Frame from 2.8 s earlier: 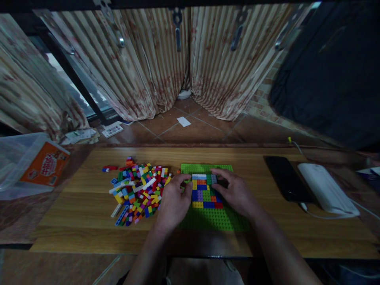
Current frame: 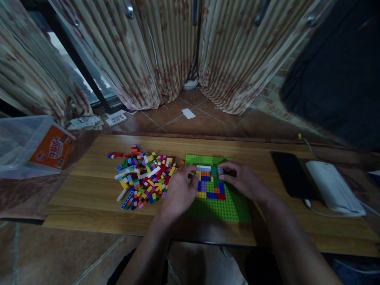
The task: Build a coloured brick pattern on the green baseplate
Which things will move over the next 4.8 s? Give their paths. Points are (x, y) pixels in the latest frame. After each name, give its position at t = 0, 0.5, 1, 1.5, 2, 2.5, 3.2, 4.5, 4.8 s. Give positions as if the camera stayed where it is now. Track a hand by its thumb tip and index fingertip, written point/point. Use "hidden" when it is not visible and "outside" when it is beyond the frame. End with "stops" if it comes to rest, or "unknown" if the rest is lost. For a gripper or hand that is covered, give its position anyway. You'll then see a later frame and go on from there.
narrow yellow brick: hidden hidden hidden (170, 175) (172, 170) (216, 166) (218, 171) stops
left hand: (196, 175)/(200, 172) (185, 166)/(189, 163) (136, 154)/(139, 153) (134, 155)/(137, 154) (135, 155)/(136, 155) (147, 155)/(148, 154) (161, 155)/(161, 153) stops
right hand: (220, 176)/(217, 170) (221, 175)/(219, 164) (192, 180)/(187, 180) (173, 179)/(168, 172) (172, 174)/(166, 167) (216, 170)/(215, 164) (219, 176)/(215, 163) (220, 176)/(214, 170) (221, 176)/(211, 169)

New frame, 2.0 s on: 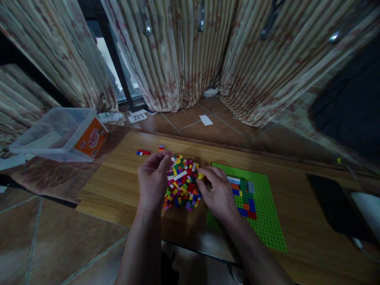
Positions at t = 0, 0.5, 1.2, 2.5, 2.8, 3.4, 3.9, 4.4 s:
narrow yellow brick: (201, 176) (250, 179) (249, 184) stops
left hand: (173, 155)/(172, 155) (184, 157)/(183, 156) (197, 159)/(194, 157) stops
right hand: (201, 180)/(195, 171) (250, 184)/(249, 177) (251, 191)/(247, 176) (251, 190)/(243, 182) (252, 191)/(241, 181) (252, 190)/(246, 175) (252, 178)/(246, 176) (249, 178)/(243, 181)

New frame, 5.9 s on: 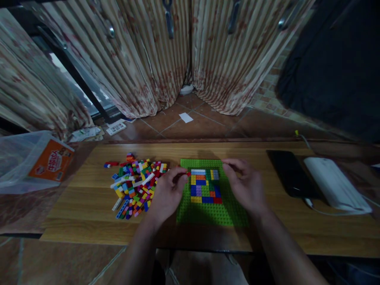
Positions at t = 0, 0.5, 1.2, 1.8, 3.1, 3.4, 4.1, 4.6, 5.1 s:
red brick: (188, 173) (198, 182) (203, 177) stops
red brick: hidden hidden hidden hidden hidden hidden (156, 178) (197, 182) (214, 184)
left hand: (186, 175)/(189, 174) (198, 177)/(201, 179) (197, 182)/(204, 180) (200, 185)/(207, 181) (190, 180)/(197, 176) (155, 180)/(161, 174) (161, 182)/(164, 177) (194, 181)/(201, 177) (196, 182)/(201, 180)
right hand: (225, 166)/(220, 164) (200, 185)/(196, 179) (203, 180)/(206, 179) (211, 176)/(212, 177) (214, 165)/(213, 165) (215, 166)/(215, 164) (215, 166)/(214, 165) (198, 189)/(196, 180) (213, 186)/(213, 183)

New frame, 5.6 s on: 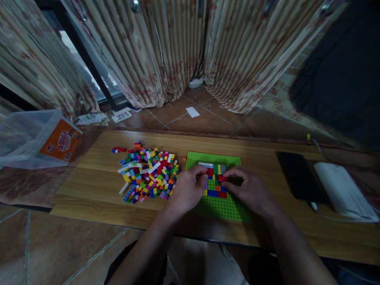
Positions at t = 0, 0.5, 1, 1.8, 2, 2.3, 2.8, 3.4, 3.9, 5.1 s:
small blue brick: hidden hidden hidden hidden hidden hidden hidden hidden (175, 188) (179, 176)
small orange brick: hidden hidden hidden hidden hidden hidden hidden hidden (176, 184) (177, 172)
left hand: (207, 177)/(211, 175) (215, 184)/(218, 180) (214, 185)/(218, 181) (186, 162)/(189, 159) (174, 155)/(176, 152) (154, 149)/(157, 146) (159, 154)/(161, 152) (154, 152)/(157, 150) (151, 152)/(154, 150) (178, 174)/(181, 174)
right hand: (223, 181)/(223, 178) (227, 176)/(228, 175) (221, 172)/(225, 175) (228, 165)/(229, 175) (243, 156)/(239, 167) (230, 161)/(227, 169) (214, 166)/(214, 175) (187, 185)/(188, 190) (180, 188)/(174, 179) (181, 175)/(178, 175)

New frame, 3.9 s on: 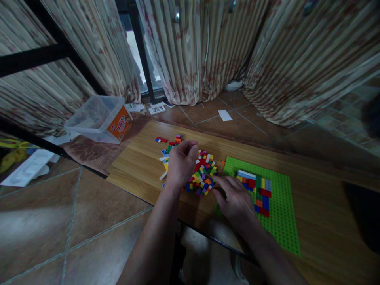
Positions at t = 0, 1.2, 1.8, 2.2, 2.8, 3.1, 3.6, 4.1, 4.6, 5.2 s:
small blue brick: (210, 187) (217, 176) (217, 178) (220, 179) (241, 171) (265, 173) (266, 183) (255, 188) stops
small orange brick: (213, 184) (220, 172) (218, 174) (221, 176) (219, 182) (218, 186) stops
left hand: (198, 147)/(200, 146) (221, 174)/(223, 175) (218, 170)/(216, 181) (225, 171)/(219, 181) (219, 174)/(219, 180) (214, 176)/(219, 180) (217, 174)/(222, 175) (251, 199)/(253, 197) (253, 200)/(254, 196) (253, 192)/(248, 192)
right hand: (216, 188)/(210, 178) (223, 176)/(218, 176) (223, 177)/(217, 176) (226, 177)/(220, 177) (245, 174)/(243, 172) (270, 174)/(265, 170) (271, 184)/(266, 182) (260, 188)/(255, 187) stops

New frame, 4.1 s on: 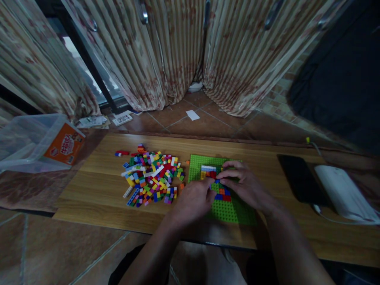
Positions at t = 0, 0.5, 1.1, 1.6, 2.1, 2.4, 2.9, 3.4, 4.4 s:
left hand: (213, 192)/(217, 189) (215, 192)/(217, 188) (216, 184)/(214, 185) (217, 185)/(214, 186) (217, 185)/(214, 186) (218, 184)/(215, 186) (221, 187)/(218, 188) (195, 169)/(199, 174) (158, 176)/(156, 178)
right hand: (220, 179)/(217, 179) (220, 178)/(219, 178) (220, 177)/(219, 179) (220, 176)/(220, 179) (221, 176)/(220, 178) (222, 177)/(221, 180) (221, 178)/(222, 179) (220, 178)/(222, 179) (226, 168)/(225, 166)

